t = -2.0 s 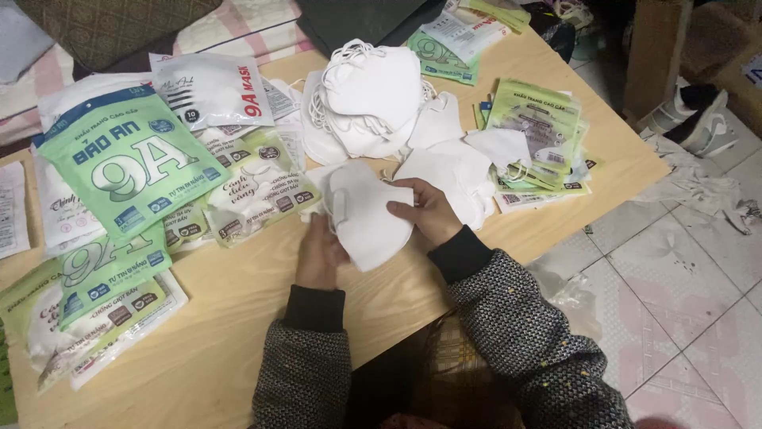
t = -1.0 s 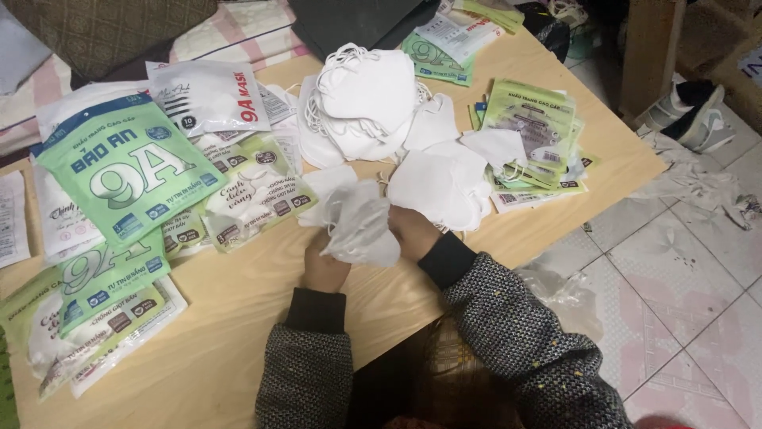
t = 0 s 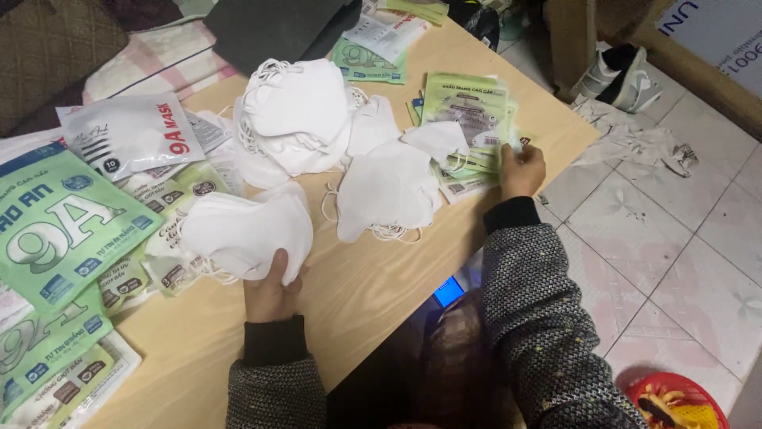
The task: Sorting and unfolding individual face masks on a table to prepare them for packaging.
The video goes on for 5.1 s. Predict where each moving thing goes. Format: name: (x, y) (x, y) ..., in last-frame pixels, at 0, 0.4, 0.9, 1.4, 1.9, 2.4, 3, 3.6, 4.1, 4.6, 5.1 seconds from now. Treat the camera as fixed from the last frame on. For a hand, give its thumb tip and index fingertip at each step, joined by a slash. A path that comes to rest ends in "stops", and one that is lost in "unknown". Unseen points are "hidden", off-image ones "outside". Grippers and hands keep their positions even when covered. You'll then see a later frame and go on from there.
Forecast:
stack of white face masks: (248, 232) (248, 232) (246, 232) (176, 296) (320, 193) (383, 157) (377, 163) (382, 159) (374, 163) (324, 227) (298, 291)
light green mask pouch: (466, 116) (466, 116) (441, 94) (307, 230) (296, 248) (291, 252) (288, 283) (253, 287) (268, 323) (266, 322) (246, 332)
left hand: (284, 244)/(276, 234) (284, 244)/(274, 234) (282, 251)/(276, 240) (230, 295)/(219, 286) (318, 285)/(299, 279) (350, 308)/(323, 275) (267, 307)/(225, 295) (198, 369)/(214, 360) (292, 315)/(288, 314) (302, 306)/(290, 293) (262, 311)/(265, 313)
right hand: (505, 146)/(525, 147) (495, 152)/(504, 150) (426, 146)/(419, 147) (273, 316)/(257, 291) (324, 207)/(349, 192) (390, 167)/(396, 152) (386, 169)/(396, 153) (391, 169)/(399, 153) (384, 172)/(391, 154) (334, 224)/(338, 205) (305, 278)/(306, 254)

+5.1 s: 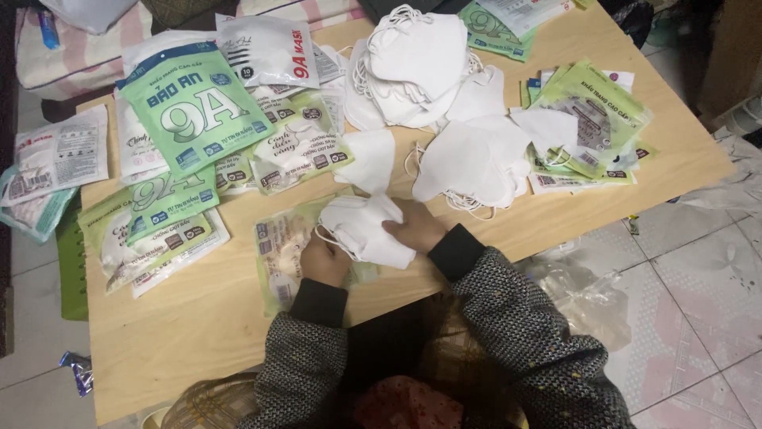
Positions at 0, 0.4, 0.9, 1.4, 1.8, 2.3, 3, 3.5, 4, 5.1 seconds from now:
stack of white face masks: (367, 229) (371, 228) (375, 238) (377, 236) (374, 239) (327, 234) hidden hidden hidden hidden
light green mask pouch: (312, 250) (303, 251) (298, 251) (298, 245) (332, 238) (333, 231) (188, 175) (277, 116) stops
white folded face mask: hidden hidden hidden hidden hidden hidden (474, 161) (474, 161) (456, 161) (419, 221)
left hand: (331, 236)/(332, 239) (328, 241)/(327, 237) (338, 241)/(333, 232) (340, 237)/(335, 225) (361, 240)/(359, 230) (375, 253)/(371, 240) (150, 160)/(126, 154) (372, 205)/(375, 197) (386, 186)/(389, 180) (386, 202)/(366, 164)
right hand: (377, 218)/(383, 199) (370, 259)/(344, 237) (383, 215)/(387, 191) (399, 221)/(398, 206) (392, 223)/(390, 211) (378, 239)/(377, 237) (427, 171)/(419, 169) (457, 159)/(455, 147) (471, 165)/(483, 147) (483, 185)/(499, 155)

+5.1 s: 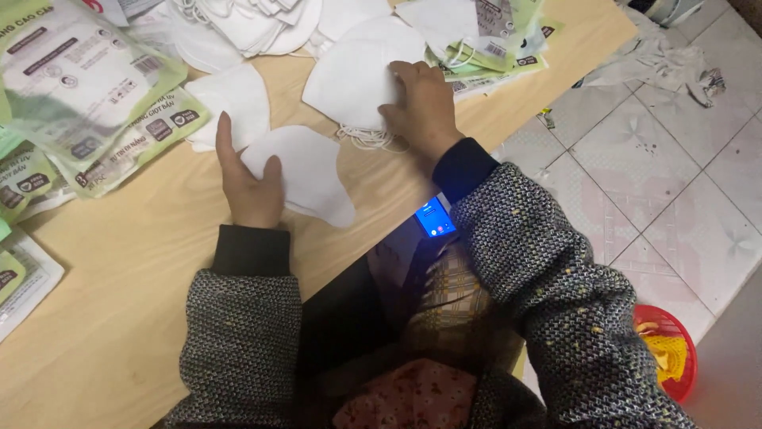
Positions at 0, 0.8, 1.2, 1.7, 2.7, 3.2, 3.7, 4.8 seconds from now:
white folded face mask: (357, 81) (305, 174) hidden hidden hidden hidden hidden hidden
white folded face mask: hidden (347, 81) (310, 146) (309, 169) hidden hidden hidden hidden
white folded face mask: hidden hidden hidden (352, 85) (307, 129) (307, 168) (314, 166) (314, 166)
left hand: (268, 160)/(223, 117) (262, 148)/(268, 139) (235, 132)/(256, 131) (271, 156)/(268, 136) (230, 131)/(269, 140) (269, 156)/(254, 128) (272, 159)/(273, 141) (271, 151)/(272, 139)
right hand: (383, 109)/(391, 68) (387, 81)/(389, 75) (343, 132)/(339, 129) (387, 115)/(389, 85) (355, 122)/(351, 117) (386, 117)/(389, 88) (393, 104)/(395, 82) (398, 100)/(393, 82)

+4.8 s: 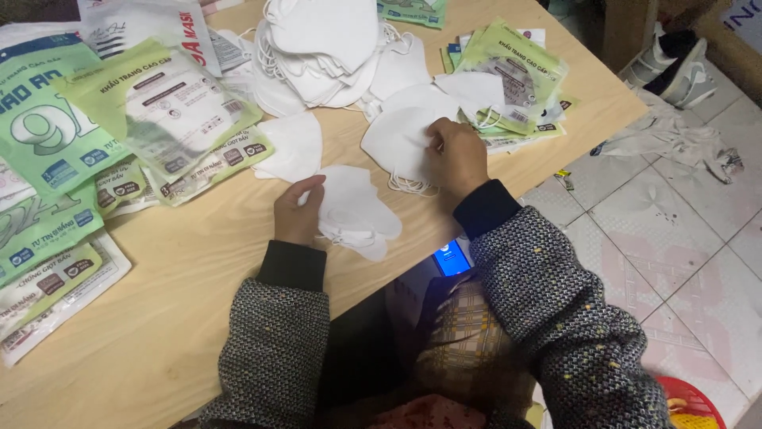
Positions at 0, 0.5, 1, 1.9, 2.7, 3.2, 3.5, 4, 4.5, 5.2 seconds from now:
white folded face mask: (402, 141) (369, 182) (357, 206) hidden hidden hidden hidden hidden hidden hidden
white folded face mask: hidden hidden (397, 139) (361, 180) (366, 200) stops
white folded face mask: hidden hidden hidden hidden (407, 128) (408, 133) (405, 133) (405, 134) (399, 129) (362, 164)
left hand: (320, 184)/(321, 175) (306, 160)/(326, 173) (319, 186)/(320, 177) (310, 169)/(322, 174) (324, 185)/(323, 178) (325, 187)/(324, 179) (328, 190)/(326, 179) (328, 191)/(327, 181) (327, 184)/(327, 181) (280, 164)/(331, 179)
right hand: (433, 151)/(430, 136) (398, 172)/(390, 159) (412, 151)/(410, 138) (381, 179)/(375, 154) (433, 137)/(435, 129) (437, 138)/(444, 126) (422, 138)/(437, 104) (427, 130)/(429, 111) (429, 104)/(431, 99) (390, 135)/(392, 133)

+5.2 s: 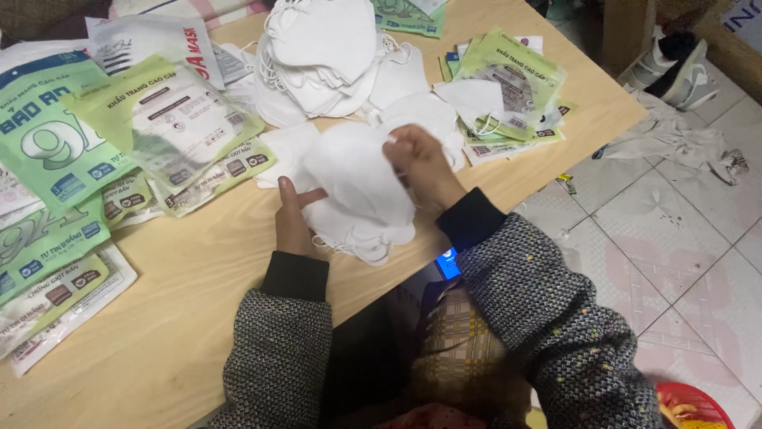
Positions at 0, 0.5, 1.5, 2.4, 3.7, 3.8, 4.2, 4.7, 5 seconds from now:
white folded face mask: (360, 173) (374, 153) (359, 212) hidden hidden hidden hidden hidden hidden
white folded face mask: hidden hidden (401, 146) (357, 210) hidden hidden hidden hidden hidden
white folded face mask: hidden hidden hidden (416, 130) (356, 201) (357, 200) (359, 201) hidden hidden
white folded face mask: hidden hidden hidden hidden (419, 123) (419, 120) (419, 116) (353, 198) (358, 203)
left hand: (278, 175)/(329, 188) (281, 172)/(328, 185) (329, 200)/(324, 182) (324, 198)/(312, 175) (316, 192)/(306, 178) (318, 195)/(308, 176) (319, 193)/(319, 182) (316, 188)/(308, 183) (317, 194)/(304, 175)
right hand: (387, 144)/(389, 142) (389, 136)/(390, 130) (418, 131)/(425, 127) (391, 161)/(415, 131) (398, 162)/(403, 151) (400, 165)/(413, 139) (426, 143)/(425, 127) (386, 189)/(379, 184) (415, 147)/(420, 132)

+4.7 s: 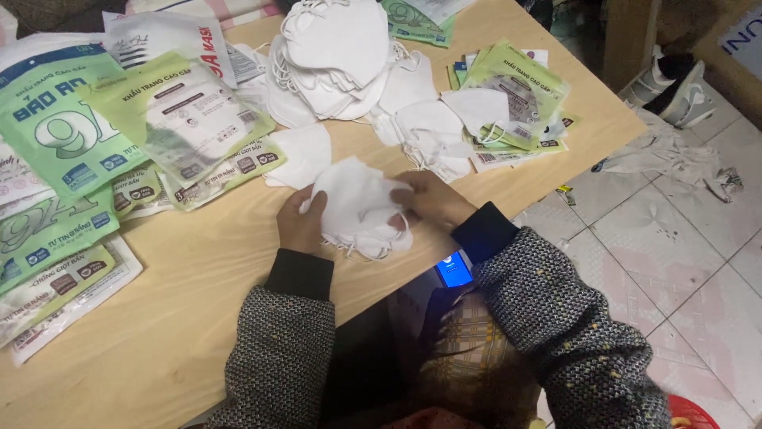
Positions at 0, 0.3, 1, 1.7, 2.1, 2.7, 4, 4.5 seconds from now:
white folded face mask: (431, 129) (428, 126) (423, 135) (424, 142) (404, 140) (358, 201) (347, 204) (343, 192)
left hand: (324, 189)/(316, 184) (324, 195)/(312, 175) (330, 198)/(331, 186) (331, 198)/(332, 186) (330, 189)/(331, 185) (313, 192)/(301, 176) (308, 191)/(320, 182) (336, 208)/(323, 185)
right hand: (393, 193)/(386, 187) (422, 153)/(427, 139) (412, 181)/(416, 179) (422, 179)/(447, 129) (414, 147)/(420, 119) (391, 184)/(380, 137) (358, 195)/(340, 184) (423, 163)/(426, 140)

